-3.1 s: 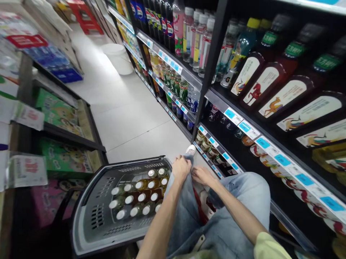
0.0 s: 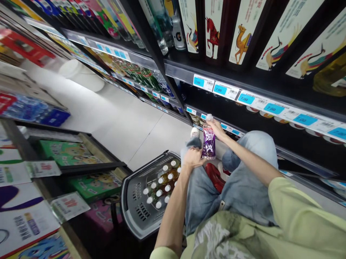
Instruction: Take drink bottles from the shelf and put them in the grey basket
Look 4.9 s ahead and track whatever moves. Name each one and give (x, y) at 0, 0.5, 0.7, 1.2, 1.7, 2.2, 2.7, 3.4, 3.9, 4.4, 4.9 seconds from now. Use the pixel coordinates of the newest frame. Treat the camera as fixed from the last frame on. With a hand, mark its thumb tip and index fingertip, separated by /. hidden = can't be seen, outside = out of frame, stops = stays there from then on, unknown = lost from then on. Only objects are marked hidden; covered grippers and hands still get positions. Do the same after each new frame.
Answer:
left hand: (207, 158)/(202, 154) (205, 158)/(200, 154) (203, 158)/(200, 155) (202, 157)/(199, 155) (201, 157)/(198, 154) (201, 157)/(198, 155) (203, 156)/(199, 154) (202, 155)/(200, 148) (199, 155)/(200, 139) stops

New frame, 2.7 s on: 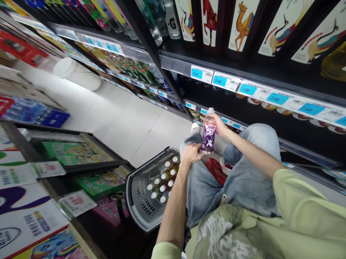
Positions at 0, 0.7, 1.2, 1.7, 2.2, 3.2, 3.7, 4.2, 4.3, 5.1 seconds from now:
purple-labeled drink bottle: (209, 133) (207, 133) (207, 132) (207, 133) (207, 133) (205, 134) (207, 143) (209, 148) stops
left hand: (204, 151)/(200, 150) (203, 150)/(201, 144) (200, 150)/(201, 134) (202, 150)/(201, 134) (202, 150)/(201, 133) (202, 151)/(202, 134) (215, 162)/(214, 146) (220, 157)/(221, 152) stops
right hand: (208, 115)/(207, 116) (206, 111)/(205, 113) (205, 115)/(205, 114) (205, 115)/(205, 115) (206, 115)/(206, 116) (200, 123)/(202, 118) (194, 131)/(194, 130) unknown

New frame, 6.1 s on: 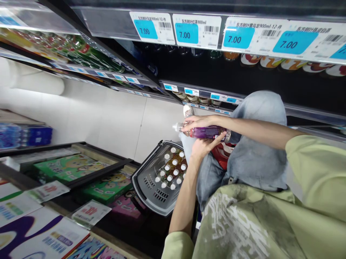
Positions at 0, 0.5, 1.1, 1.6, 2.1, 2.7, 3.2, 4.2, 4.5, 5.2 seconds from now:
purple-labeled drink bottle: (204, 132) (204, 132) (205, 132) (210, 138) (224, 177) (218, 186) (164, 224) (158, 209) (153, 179) (158, 170)
right hand: (182, 131)/(184, 127) (183, 133)/(185, 126) (182, 127)/(186, 124) (188, 137)/(191, 133) (209, 188)/(208, 180) (215, 193)/(211, 182) (207, 168)/(206, 157) (198, 161)/(206, 156) (199, 158)/(209, 155) (200, 157)/(209, 156)

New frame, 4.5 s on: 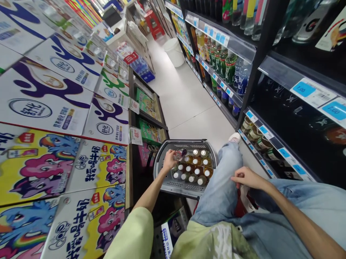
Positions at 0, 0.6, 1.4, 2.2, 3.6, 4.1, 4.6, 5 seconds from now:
purple-labeled drink bottle: (179, 155) (183, 153) (190, 152) (186, 153) stops
left hand: (174, 162)/(177, 157) (180, 155)/(183, 151) (192, 155)/(194, 151) (232, 172)/(224, 153) (229, 146)/(227, 145) stops
right hand: (230, 179)/(238, 185) (230, 178)/(238, 186) (227, 174)/(236, 181) (227, 167)/(236, 179) (265, 162)/(261, 161) unknown

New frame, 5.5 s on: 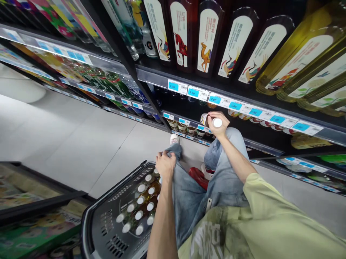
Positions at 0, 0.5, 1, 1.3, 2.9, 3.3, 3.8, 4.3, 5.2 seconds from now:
amber tea bottle with white label: (212, 121) (213, 122) (194, 142) stops
left hand: (170, 153)/(168, 152) (173, 152)/(169, 151) (183, 158)/(179, 147) (184, 161)/(183, 148) stops
right hand: (207, 117)/(208, 117) (220, 111)/(221, 114) (197, 120)/(201, 123) (192, 123)/(194, 127) (193, 126)/(195, 126) stops

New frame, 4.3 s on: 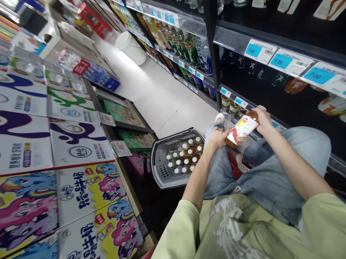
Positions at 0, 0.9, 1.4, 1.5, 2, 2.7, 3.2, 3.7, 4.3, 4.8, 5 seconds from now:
left hand: (227, 139)/(230, 129) (226, 139)/(230, 128) (225, 137)/(228, 129) (226, 137)/(227, 130) (225, 138)/(227, 130) (226, 139)/(229, 125) (223, 139)/(224, 134) (228, 141)/(229, 131) (228, 141)/(233, 127) stops

